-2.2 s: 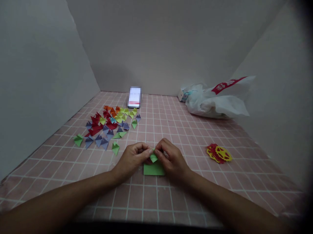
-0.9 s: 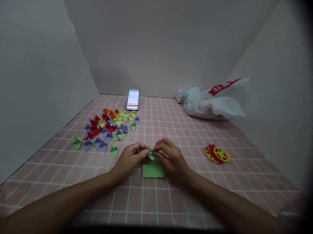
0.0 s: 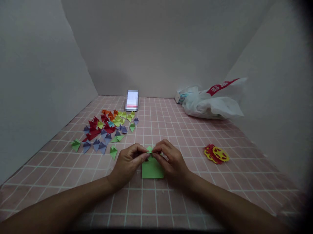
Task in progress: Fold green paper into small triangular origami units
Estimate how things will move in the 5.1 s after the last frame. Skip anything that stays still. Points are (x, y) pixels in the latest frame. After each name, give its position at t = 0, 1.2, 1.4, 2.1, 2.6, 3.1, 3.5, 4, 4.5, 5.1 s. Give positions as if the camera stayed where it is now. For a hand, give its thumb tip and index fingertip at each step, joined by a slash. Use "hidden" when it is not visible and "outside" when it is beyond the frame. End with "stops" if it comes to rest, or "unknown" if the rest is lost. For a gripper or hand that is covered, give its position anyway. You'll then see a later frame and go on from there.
small folded green origami paper: (150, 151) (150, 151) (151, 151) (153, 151) (151, 156) (151, 160) (150, 160) (151, 159) (150, 158) (150, 155)
left hand: (150, 155)/(148, 156) (149, 154)/(148, 154) (150, 155)/(149, 155) (150, 157)/(154, 145) (151, 155)/(150, 154) (153, 157)/(150, 159) (151, 156)/(150, 158) (151, 153)/(150, 156) (151, 153)/(149, 156) (149, 150)/(147, 154)
right hand: (154, 153)/(154, 157) (155, 152)/(155, 155) (156, 153)/(157, 158) (156, 149)/(160, 152) (153, 154)/(154, 155) (154, 155)/(153, 158) (156, 158)/(148, 158) (157, 156)/(149, 156) (155, 152)/(155, 155) (154, 155)/(155, 153)

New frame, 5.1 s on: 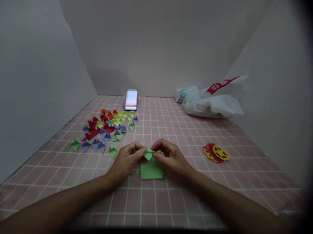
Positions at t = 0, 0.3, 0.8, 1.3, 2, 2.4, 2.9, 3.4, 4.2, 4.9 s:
small folded green origami paper: (149, 154) (149, 154) (149, 156) (151, 158) (151, 160) (151, 161) (151, 162) (152, 160) (150, 161) (146, 154)
left hand: (148, 149)/(146, 153) (148, 150)/(147, 153) (149, 151)/(147, 154) (150, 151)/(150, 156) (151, 156)/(151, 155) (151, 155)/(150, 159) (151, 155)/(152, 160) (152, 157)/(152, 158) (151, 156)/(149, 159) (148, 151)/(144, 153)
right hand: (153, 154)/(154, 152) (154, 154)/(156, 152) (155, 151)/(155, 151) (152, 153)/(156, 156) (152, 153)/(156, 157) (151, 154)/(155, 158) (150, 154)/(156, 159) (152, 153)/(156, 159) (151, 154)/(155, 158) (150, 158)/(148, 158)

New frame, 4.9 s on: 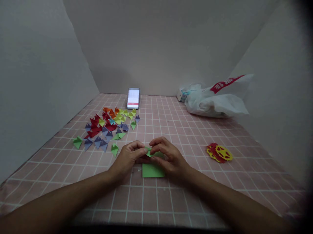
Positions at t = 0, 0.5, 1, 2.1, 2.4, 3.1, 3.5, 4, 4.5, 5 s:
left hand: (150, 150)/(146, 151) (154, 152)/(151, 154) (152, 150)/(149, 152) (151, 149)/(148, 151) (153, 150)/(152, 152) (156, 156)/(154, 152) stops
right hand: (152, 157)/(151, 157) (155, 154)/(153, 158) (155, 150)/(154, 157) (154, 153)/(154, 156) stops

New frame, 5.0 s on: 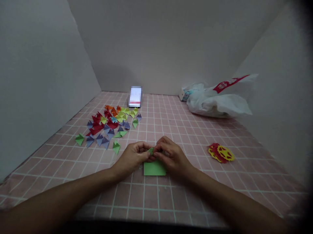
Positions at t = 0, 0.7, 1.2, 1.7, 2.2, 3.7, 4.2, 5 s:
left hand: (158, 155)/(155, 150) (157, 156)/(155, 153) (155, 147)/(150, 149) (155, 148)/(151, 150) (155, 147)/(151, 149) (152, 144)/(147, 146) (156, 150)/(151, 147) (152, 146)/(151, 146)
right hand: (155, 152)/(155, 156) (156, 154)/(154, 150) (158, 145)/(159, 147) (154, 151)/(157, 149) (156, 151)/(157, 147) (160, 147)/(160, 152) (156, 151)/(158, 150) (159, 151)/(154, 153)

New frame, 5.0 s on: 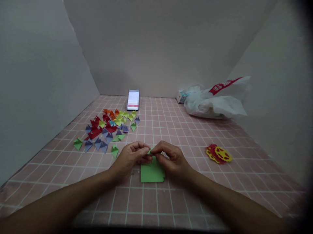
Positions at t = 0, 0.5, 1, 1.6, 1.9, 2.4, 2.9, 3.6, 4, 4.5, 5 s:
small folded green origami paper: (150, 153) (150, 151) (151, 152) (151, 153) (151, 154) (151, 155) (152, 153) (159, 146) (160, 141) stops
left hand: (150, 149)/(148, 149) (152, 153)/(150, 146) (151, 153)/(149, 158) (151, 153)/(149, 159) (150, 155)/(148, 160) (152, 156)/(149, 163) (152, 156)/(150, 162) (156, 148)/(152, 154) (132, 109)/(131, 111) (136, 103)/(131, 105) (138, 99)/(134, 103)
right hand: (157, 155)/(151, 156) (153, 154)/(156, 156) (153, 154)/(155, 157) (154, 154)/(155, 157) (154, 154)/(155, 160) (153, 155)/(156, 162) (153, 155)/(155, 160) (159, 144)/(159, 152) (161, 141)/(162, 146) (161, 137)/(162, 144) (160, 137)/(162, 144)

